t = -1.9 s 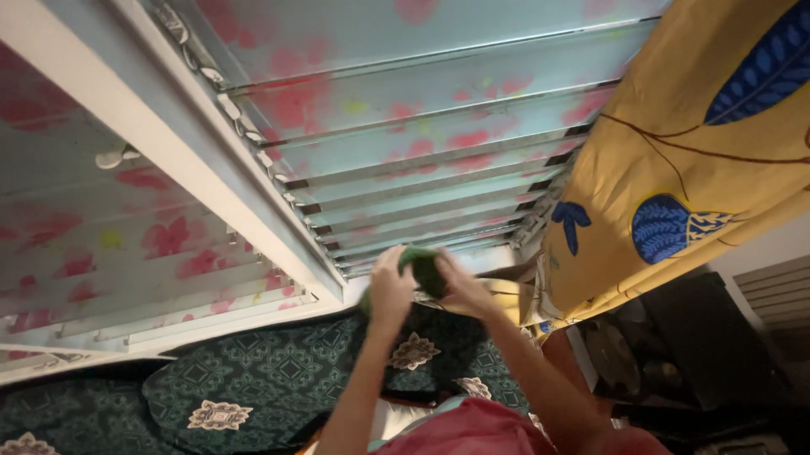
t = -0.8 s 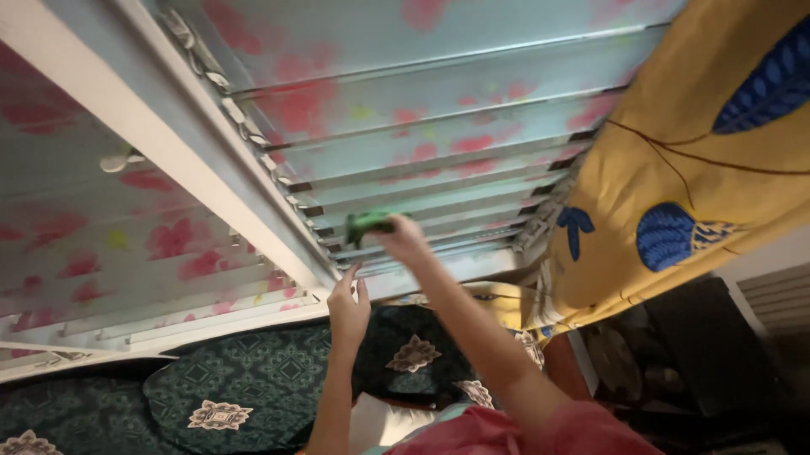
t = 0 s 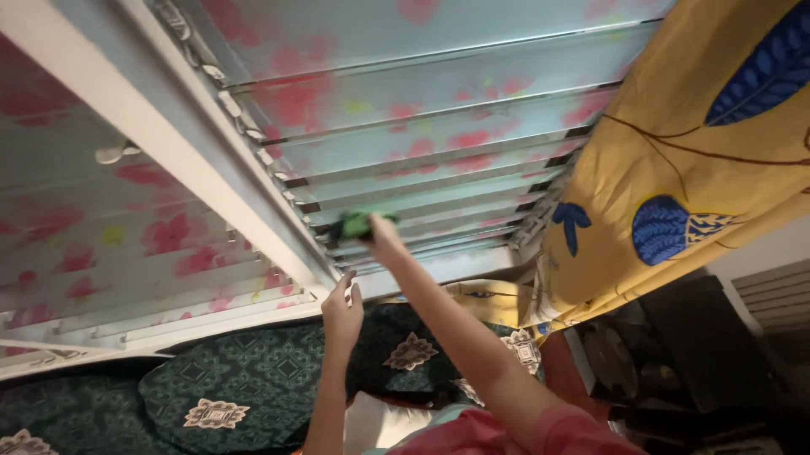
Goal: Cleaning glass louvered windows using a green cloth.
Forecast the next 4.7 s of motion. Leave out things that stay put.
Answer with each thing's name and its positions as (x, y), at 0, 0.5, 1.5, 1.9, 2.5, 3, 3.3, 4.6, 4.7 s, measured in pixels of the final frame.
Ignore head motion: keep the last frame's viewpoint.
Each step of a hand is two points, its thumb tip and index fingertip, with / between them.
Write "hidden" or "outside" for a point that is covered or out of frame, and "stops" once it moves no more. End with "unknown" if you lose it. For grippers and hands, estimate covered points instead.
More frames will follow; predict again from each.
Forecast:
green cloth: (357, 227) (469, 228) (431, 232) (543, 226) (348, 276) (518, 241) (517, 260) (486, 274) (449, 282)
left hand: (355, 284)/(353, 269) (365, 295)/(366, 288) (351, 304)/(351, 297) (383, 291)/(384, 284) (341, 330)/(339, 323) (366, 316)/(366, 310) (379, 313)/(379, 306) (385, 342)/(385, 338) (383, 349)/(383, 344)
right hand: (377, 211)/(367, 217) (469, 232)/(484, 220) (445, 221)/(437, 219) (520, 215)/(518, 213) (366, 265)/(364, 263) (527, 231)/(523, 230) (536, 251)/(531, 247) (490, 266)/(486, 269) (451, 275)/(447, 282)

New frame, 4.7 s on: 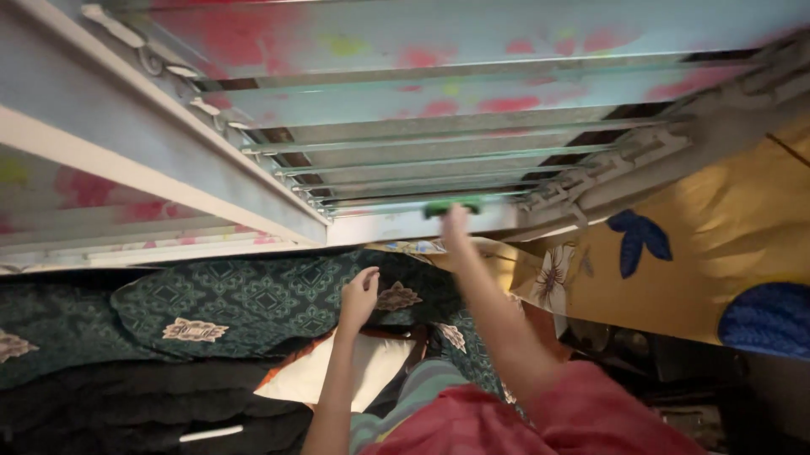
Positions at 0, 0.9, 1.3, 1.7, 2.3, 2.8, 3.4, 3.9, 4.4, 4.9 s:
green cloth: (452, 207) (438, 221) (475, 215) (358, 226) (514, 197) (360, 206) (544, 181) (362, 181) (554, 157) (366, 152)
left hand: (376, 274)/(376, 268) (353, 299)/(353, 293) (374, 280)/(375, 275) (360, 299)/(360, 293) (373, 274)/(372, 268) (357, 281)/(357, 275) (359, 270)/(358, 263) (348, 253)/(346, 246) (355, 241)/(354, 235) (358, 233)/(356, 226)
right hand: (455, 200)/(450, 208) (439, 221)/(451, 213) (463, 221)/(474, 216) (362, 218)/(371, 220) (535, 182)/(531, 173) (368, 200)/(365, 198) (549, 153)/(548, 149) (394, 170)/(393, 174) (576, 143)/(566, 144) (376, 141)/(391, 139)

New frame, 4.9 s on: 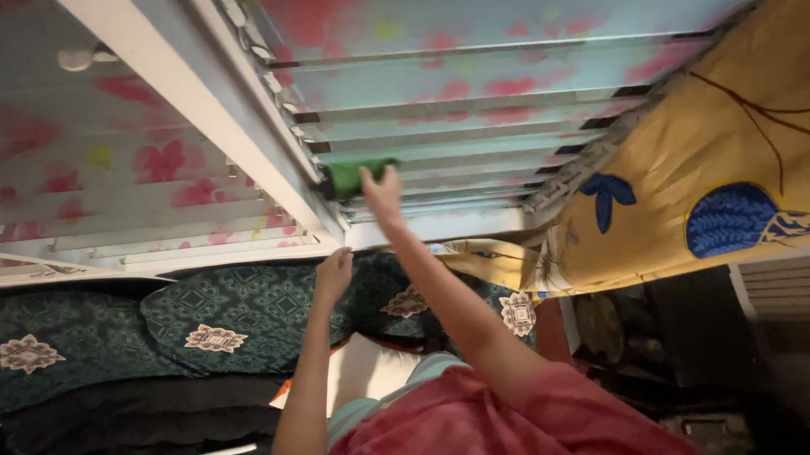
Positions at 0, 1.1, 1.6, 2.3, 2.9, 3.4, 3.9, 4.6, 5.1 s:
green cloth: (354, 178) (368, 137) (510, 124) (401, 67) (593, 17) outside outside outside outside
left hand: (350, 252)/(349, 247) (363, 239)/(367, 229) (355, 236)/(361, 230) (351, 225)/(356, 217) (365, 223)/(371, 216) (352, 213)/(358, 203) (355, 205)/(362, 193) (342, 154)/(348, 131) (285, 104)/(285, 69)
right hand: (363, 167)/(377, 166) (355, 151)/(347, 142) (495, 124)/(501, 128) (363, 86)/(408, 61) (558, 45)/(613, 25) (360, 25)/outside (562, 1)/outside outside outside

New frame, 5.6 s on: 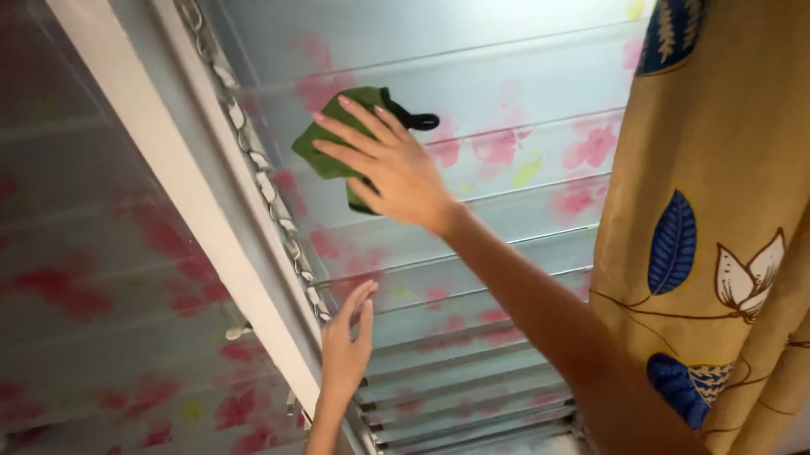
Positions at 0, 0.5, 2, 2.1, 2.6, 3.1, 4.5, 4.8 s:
green cloth: (356, 140) outside outside outside outside (415, 149) (341, 267) (533, 251)
left hand: (369, 302)/(369, 281) (354, 231)/(353, 205) outside outside outside (370, 203)/(326, 146) (366, 326)/(348, 287) (345, 382)/(334, 349)
right hand: (353, 176)/(319, 134) outside outside outside outside (391, 190)/(373, 145) (360, 307)/(331, 290) (530, 278)/(513, 261)

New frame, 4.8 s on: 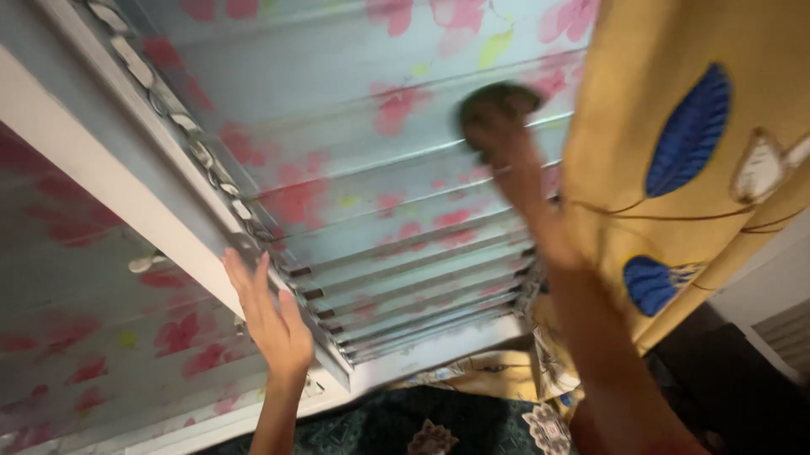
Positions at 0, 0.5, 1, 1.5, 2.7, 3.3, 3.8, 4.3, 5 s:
green cloth: (497, 114) (469, 162) (373, 190) (508, 203) (565, 360) (562, 353) (520, 364) (519, 363) (578, 231)
set of floral glass louver slats: (418, 284) (418, 284) (418, 284) (418, 284) (418, 284) (418, 284) (395, 284) (406, 278) (406, 278)
yellow curtain with blue leaves: (664, 215) (664, 215) (664, 215) (664, 215) (710, 265) (705, 255) (641, 226) stops
left hand: (284, 289)/(264, 254) (318, 297)/(306, 264) (329, 300)/(289, 276) (344, 301)/(322, 278) (427, 343)/(430, 330) (411, 343)/(413, 331) (417, 350)/(419, 341) (396, 366)/(396, 357) (393, 329)/(395, 305)
right hand: (492, 147)/(474, 128) (461, 188)/(442, 166) (379, 213)/(357, 199) (511, 222)/(503, 193) (555, 337)/(546, 321) (560, 327)/(549, 308) (517, 331)/(524, 313) (506, 338)/(497, 323) (624, 222)/(616, 198)

